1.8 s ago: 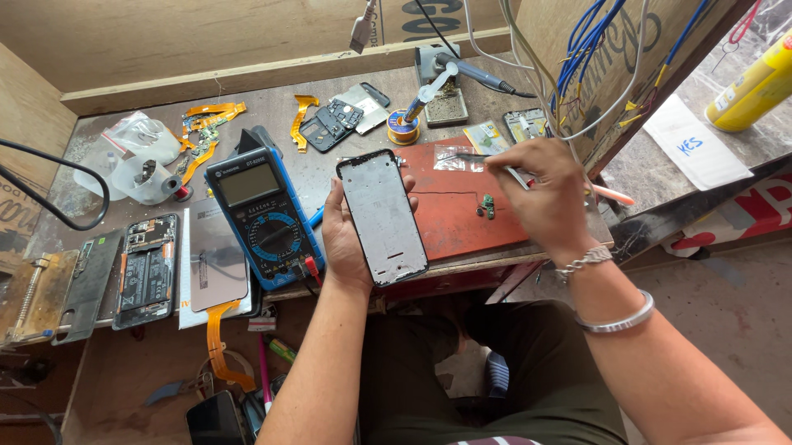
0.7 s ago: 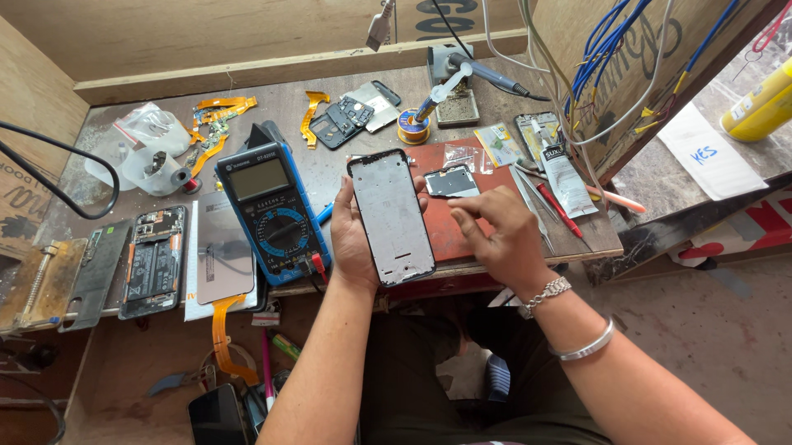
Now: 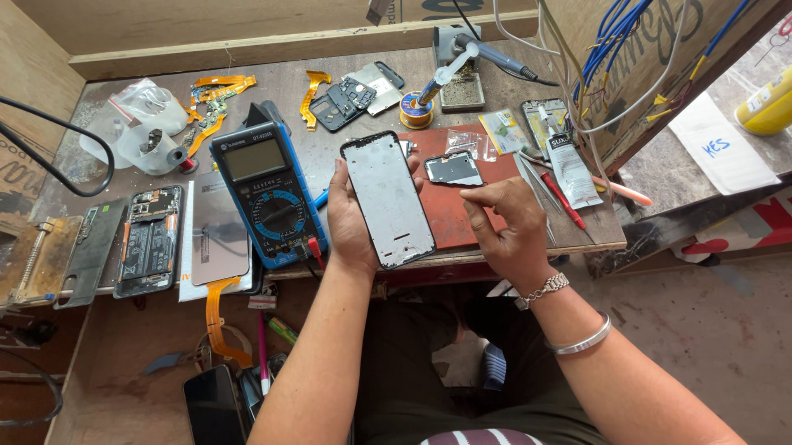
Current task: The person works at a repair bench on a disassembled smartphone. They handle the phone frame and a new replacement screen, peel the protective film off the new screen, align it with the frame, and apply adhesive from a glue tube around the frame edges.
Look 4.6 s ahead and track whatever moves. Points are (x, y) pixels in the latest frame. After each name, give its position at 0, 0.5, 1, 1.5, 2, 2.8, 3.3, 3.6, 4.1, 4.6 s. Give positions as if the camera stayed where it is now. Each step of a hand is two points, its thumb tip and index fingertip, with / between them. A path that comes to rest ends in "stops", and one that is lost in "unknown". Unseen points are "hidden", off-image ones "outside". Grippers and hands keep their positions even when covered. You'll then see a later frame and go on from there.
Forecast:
phone frame with grey plate: (387, 200) (389, 200) (418, 190) (410, 183) (411, 182) (430, 187) (424, 198) (419, 194) (412, 198) (405, 202)
left hand: (336, 159)/(391, 147) (336, 160)/(395, 144) (398, 172)/(381, 137) (392, 166)/(394, 145) (391, 165)/(394, 145) (398, 181)/(377, 132) (386, 160)/(394, 145) (381, 159)/(391, 146) (366, 165)/(382, 129) (354, 158)/(369, 124)
right hand: (467, 201)/(467, 194) (453, 216)/(452, 206) (459, 219)/(481, 177) (425, 204)/(460, 136) (426, 200)/(459, 136) (500, 206)/(487, 201) (471, 221)/(453, 231) (467, 220)/(450, 227) (459, 236)/(444, 226) (454, 244)/(448, 212)

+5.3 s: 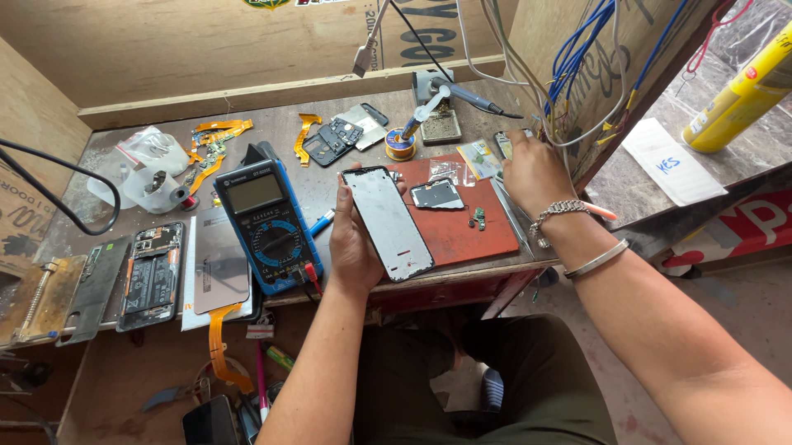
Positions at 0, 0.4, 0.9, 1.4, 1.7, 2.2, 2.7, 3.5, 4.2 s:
phone frame with grey plate: (387, 224) (387, 223) (387, 223) (399, 189) (404, 181) (400, 194) (382, 206) (391, 208) (401, 197)
T-7000 glue tube: hidden hidden (515, 163) (551, 262) (538, 293) (546, 274) (503, 189) (497, 220) (516, 274)
small white glue cap: hidden hidden (485, 151) (579, 181) (555, 216) (518, 204) (481, 190) hidden hidden
left hand: (342, 186)/(360, 161) (342, 187)/(362, 162) (342, 189)/(360, 166) (348, 173)/(354, 180) (358, 163)/(363, 173) (350, 174)/(358, 165) (328, 189)/(342, 163) (345, 181)/(357, 157) (350, 182)/(362, 161)
right hand: (504, 159)/(507, 132) (504, 158)/(500, 141) (500, 164)/(502, 152) (585, 191)/(580, 182) (562, 226)/(547, 222) (535, 208)/(512, 213) (487, 193)/(489, 179) (460, 221)/(461, 198) (429, 231)/(433, 200)

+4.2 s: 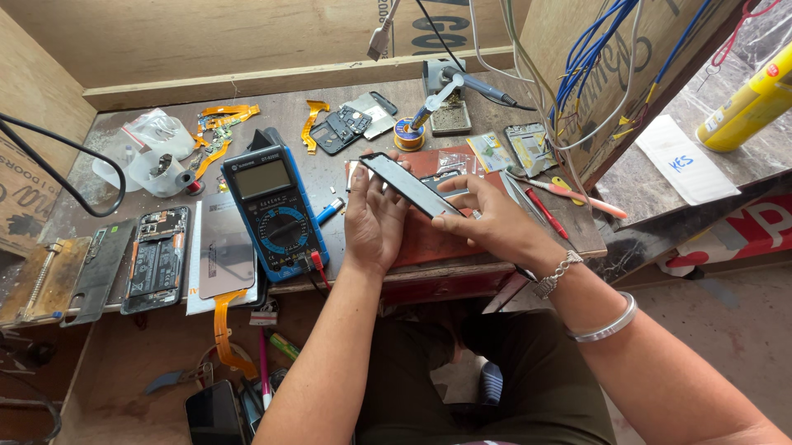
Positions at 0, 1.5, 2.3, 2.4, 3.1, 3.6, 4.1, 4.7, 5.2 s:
phone frame with grey plate: (410, 188) (443, 165) (455, 157) (453, 159) (436, 171) (404, 185) (397, 194) (398, 200) (397, 203)
T-7000 glue tube: (523, 268) (529, 247) (538, 244) (533, 243) (502, 266) (510, 290) (495, 262) (493, 330) (450, 225)
left hand: (359, 171)/(371, 150) (341, 156)/(342, 153) (432, 162)/(420, 151) (423, 153)/(408, 141) (405, 185)/(411, 171) (374, 168)/(394, 163) (351, 175)/(392, 153) (317, 178)/(368, 147) (319, 178)/(368, 150)
right hand: (437, 223)/(442, 191) (479, 184)/(470, 180) (490, 177)/(480, 175) (490, 176)/(477, 172) (477, 176)/(440, 202) (427, 221)/(431, 201) (506, 228)/(495, 186) (500, 303)/(469, 287) (444, 228)/(431, 217)

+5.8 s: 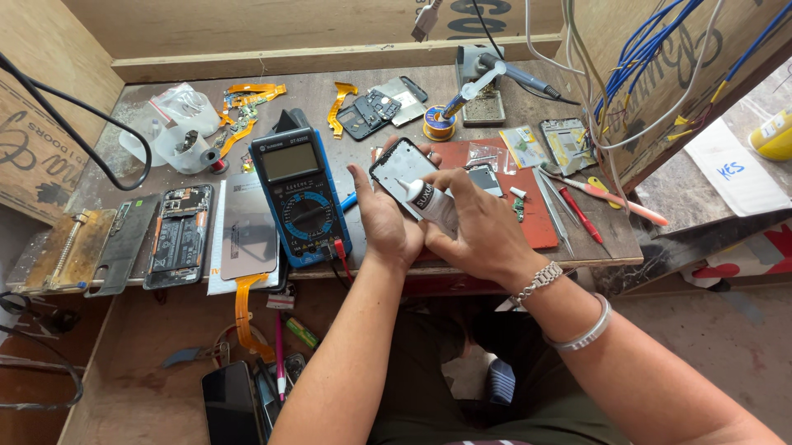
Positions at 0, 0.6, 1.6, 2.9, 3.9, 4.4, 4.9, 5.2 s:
phone frame with grey plate: (411, 183) (428, 197) stops
T-7000 glue tube: (439, 210) (556, 219) (553, 218) (484, 141) (440, 132) (440, 128) (466, 125) (475, 152)
right hand: (427, 226)/(440, 182) (543, 225)/(563, 194) (539, 235)/(558, 202) (484, 142)/(466, 148) (435, 138)/(431, 131) (430, 138)/(421, 123) (456, 122)/(446, 116) (457, 150)/(461, 141)

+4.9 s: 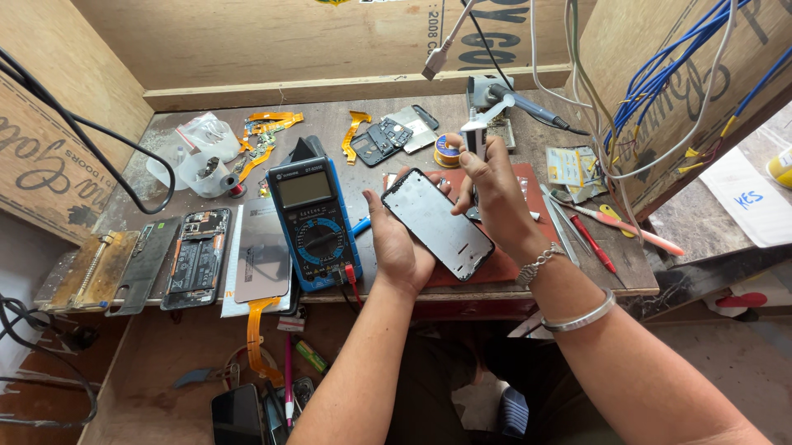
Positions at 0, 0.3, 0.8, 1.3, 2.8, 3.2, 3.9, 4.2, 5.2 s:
phone frame with grey plate: (437, 225) (437, 224) (429, 199) (432, 224) stops
T-7000 glue tube: (476, 155) (485, 181) (408, 218) (487, 195) (454, 222) (451, 218) (445, 217) stops
left hand: (361, 189)/(409, 166) (360, 191)/(408, 170) (353, 198)/(425, 176) (346, 199)/(409, 167) (354, 196)/(413, 166) (355, 196)/(413, 165) (373, 191)/(414, 166) stops
right hand: (467, 153)/(457, 145) (468, 179)/(472, 170) (404, 227)/(404, 209) (486, 180)/(472, 189) (457, 240)/(465, 219) (452, 229)/(464, 217) (447, 227)/(456, 224) stops

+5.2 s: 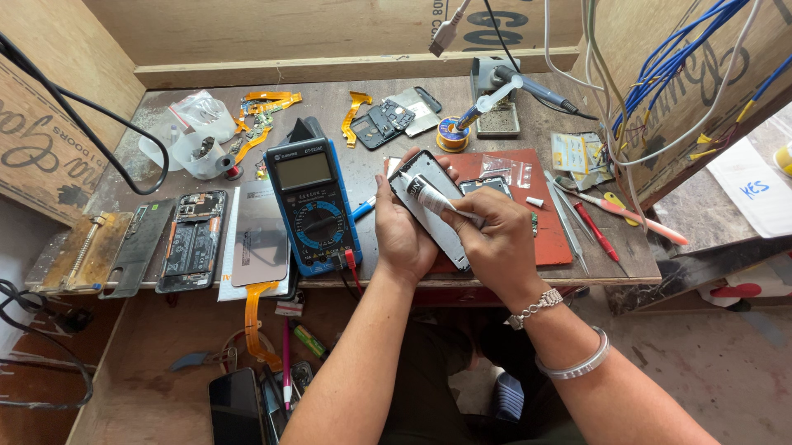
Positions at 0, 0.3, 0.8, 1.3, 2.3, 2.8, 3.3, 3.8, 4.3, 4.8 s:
T-7000 glue tube: (443, 203) (443, 203) (443, 203) (441, 202) (436, 201) (435, 204) (435, 204) (435, 203) (434, 204) (494, 211)
right hand: (447, 214)/(452, 208) (448, 216)/(451, 209) (448, 213)/(451, 207) (449, 213)/(452, 207) (444, 214)/(447, 207) (441, 217)/(446, 210) (442, 216)/(447, 209) (444, 216)/(447, 209) (442, 217)/(445, 210) (504, 221)/(505, 216)

